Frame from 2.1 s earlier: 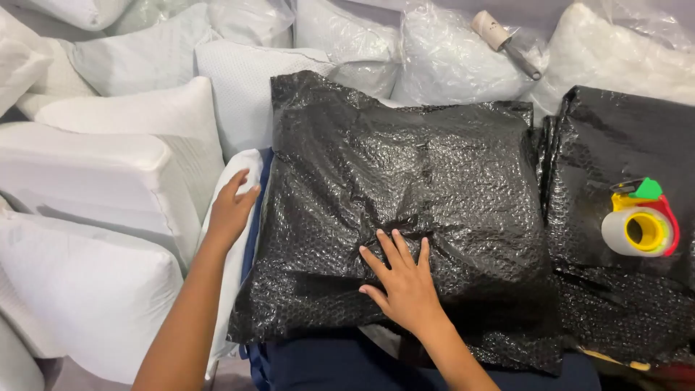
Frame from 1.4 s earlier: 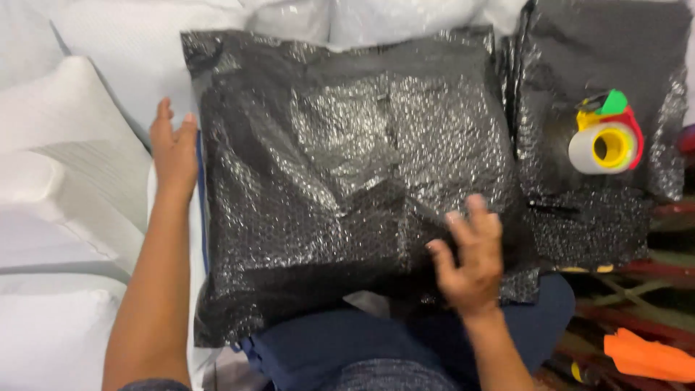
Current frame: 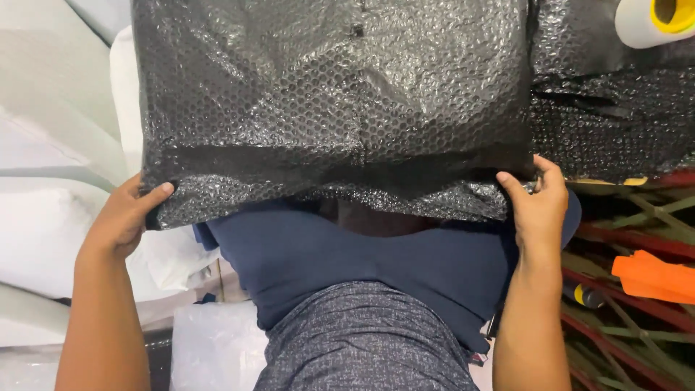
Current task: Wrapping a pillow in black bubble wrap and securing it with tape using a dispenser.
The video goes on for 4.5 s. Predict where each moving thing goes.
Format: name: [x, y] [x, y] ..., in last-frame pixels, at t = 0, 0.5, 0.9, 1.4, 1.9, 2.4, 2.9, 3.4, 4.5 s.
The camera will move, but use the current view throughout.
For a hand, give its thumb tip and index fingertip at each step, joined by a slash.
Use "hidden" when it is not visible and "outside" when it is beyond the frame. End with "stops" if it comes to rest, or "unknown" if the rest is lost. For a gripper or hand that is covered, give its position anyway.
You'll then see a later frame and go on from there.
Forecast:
black bubble wrap around pillow: [335, 65] [337, 61] [337, 51] [319, 42] [344, 52] [332, 61] [331, 62] [325, 47] [318, 58]
left hand: [166, 190]/[170, 174] [309, 193]/[287, 151] [333, 182]/[348, 160] [213, 178]/[201, 153] [173, 181]/[152, 163] [181, 190]/[147, 175] [173, 190]/[153, 193] [245, 183]/[204, 157] [309, 168]/[307, 131]
right hand: [504, 180]/[529, 159] [426, 177]/[456, 140] [377, 171]/[374, 128] [382, 163]/[396, 122] [344, 180]/[318, 131] [350, 176]/[349, 117] [378, 133]/[369, 97] [378, 145]/[394, 107] [369, 162]/[370, 107]

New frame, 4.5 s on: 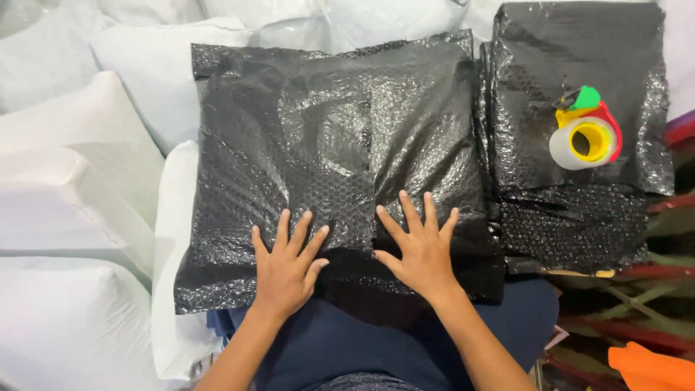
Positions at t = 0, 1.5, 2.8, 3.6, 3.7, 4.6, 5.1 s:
black bubble wrap around pillow: [339, 174] [349, 174] [341, 167] [355, 173] [357, 175] [347, 177] [339, 175]
left hand: [326, 257]/[327, 227] [298, 235]/[285, 195] [357, 206]/[346, 167] [232, 94]/[211, 83] [222, 84]/[209, 80] [217, 247]/[196, 224] [217, 265]/[198, 251]
right hand: [375, 253]/[377, 211] [433, 258]/[467, 226] [384, 202]/[394, 172] [361, 171]/[370, 145] [361, 172]/[369, 147] [357, 186]/[367, 157] [361, 185]/[369, 157]

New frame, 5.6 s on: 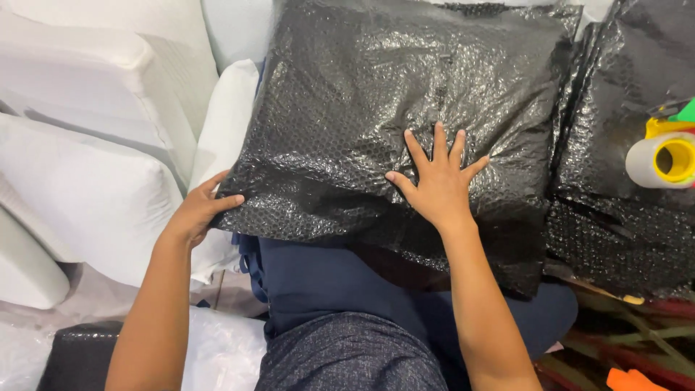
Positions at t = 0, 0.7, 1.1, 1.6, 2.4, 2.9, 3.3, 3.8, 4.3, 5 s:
black bubble wrap around pillow: [402, 130] [402, 129] [398, 141] [388, 140] [387, 145] [391, 148] [389, 142] [395, 141] [404, 141] [413, 129]
colorful tape dispenser with roll: [666, 152] [666, 152] [666, 152] [666, 152] [666, 152] [666, 152] [666, 152] [666, 152] [666, 156] [465, 222]
left hand: [246, 201]/[231, 172] [371, 178]/[371, 131] [413, 195]/[414, 155] [439, 205]/[447, 167] [444, 206]/[450, 167] [451, 198]/[443, 160] [458, 205]/[466, 170] [459, 203]/[470, 169] [468, 217]/[487, 179] [494, 239]/[485, 195]
right hand: [390, 173]/[409, 134] [402, 166]/[432, 124] [462, 188]/[497, 161] [489, 165]/[519, 136] [486, 119]/[517, 86] [458, 131]/[474, 91] [495, 98]/[540, 70] [537, 92]/[565, 72] [681, 168]/outside [485, 235]/[496, 213]

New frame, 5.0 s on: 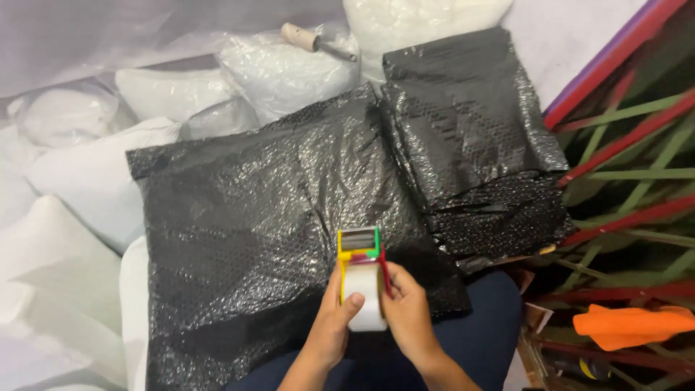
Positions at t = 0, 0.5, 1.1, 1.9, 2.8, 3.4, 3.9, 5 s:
colorful tape dispenser with roll: [363, 282] [341, 340] [331, 366] [331, 372] [332, 381] [330, 386] [325, 388] [305, 346]
small piece of clear tape: hidden hidden hidden hidden [351, 340] [350, 340] [341, 347] [322, 315]
left hand: [362, 298]/[353, 257] [358, 380]/[332, 307] [329, 365]/[332, 328] [333, 350]/[336, 332] [334, 359]/[340, 346] [332, 370]/[338, 348] [332, 376]/[338, 353] [312, 348]/[304, 318]
right hand: [372, 290]/[372, 265] [350, 332]/[356, 311] [347, 349]/[351, 348] [357, 332]/[365, 338] [353, 342]/[364, 349] [354, 340]/[364, 345] [347, 357]/[348, 355] [324, 319]/[330, 320]

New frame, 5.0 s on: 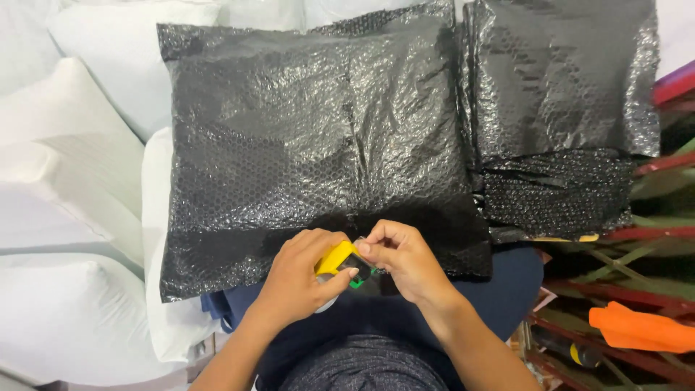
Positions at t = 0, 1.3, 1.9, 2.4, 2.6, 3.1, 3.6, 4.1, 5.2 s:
colorful tape dispenser with roll: [339, 269] [462, 214] [596, 94] [583, 84] [574, 94] stops
small piece of clear tape: [362, 243] hidden hidden hidden hidden [381, 239] [366, 245] [366, 247] [355, 255]
left hand: [350, 275]/[346, 244] [439, 177]/[461, 179] [486, 179]/[479, 149] [343, 251]/[345, 229] [372, 257]/[372, 230] [376, 245]/[383, 239] [360, 243]/[365, 244] [362, 246]/[365, 244] [349, 253]/[355, 249]
right hand: [363, 249]/[369, 251] [482, 239]/[485, 207] [616, 101]/[619, 77] [564, 83]/[603, 60] [513, 129]/[552, 95] [382, 242]/[405, 191] [367, 255]/[378, 197] [393, 309]/[368, 211] [363, 260]/[361, 259]

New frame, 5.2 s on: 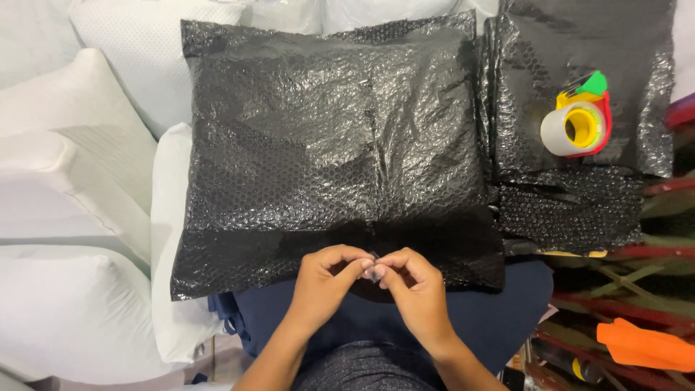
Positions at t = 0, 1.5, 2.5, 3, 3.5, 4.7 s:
black bubble wrap around pillow: [337, 154] [337, 154] [338, 169] stops
small piece of clear tape: [371, 267] hidden hidden hidden hidden [384, 137]
left hand: [366, 265]/[371, 261] [338, 160]/[342, 133] [369, 143]/[358, 124] [370, 148]/[367, 119] [367, 145]/[374, 118] [382, 149]/[379, 119]
right hand: [378, 273]/[377, 271] [405, 173]/[419, 141] [395, 166]/[404, 129] [395, 167]/[407, 130] [394, 168]/[404, 130] [399, 160]/[401, 132]

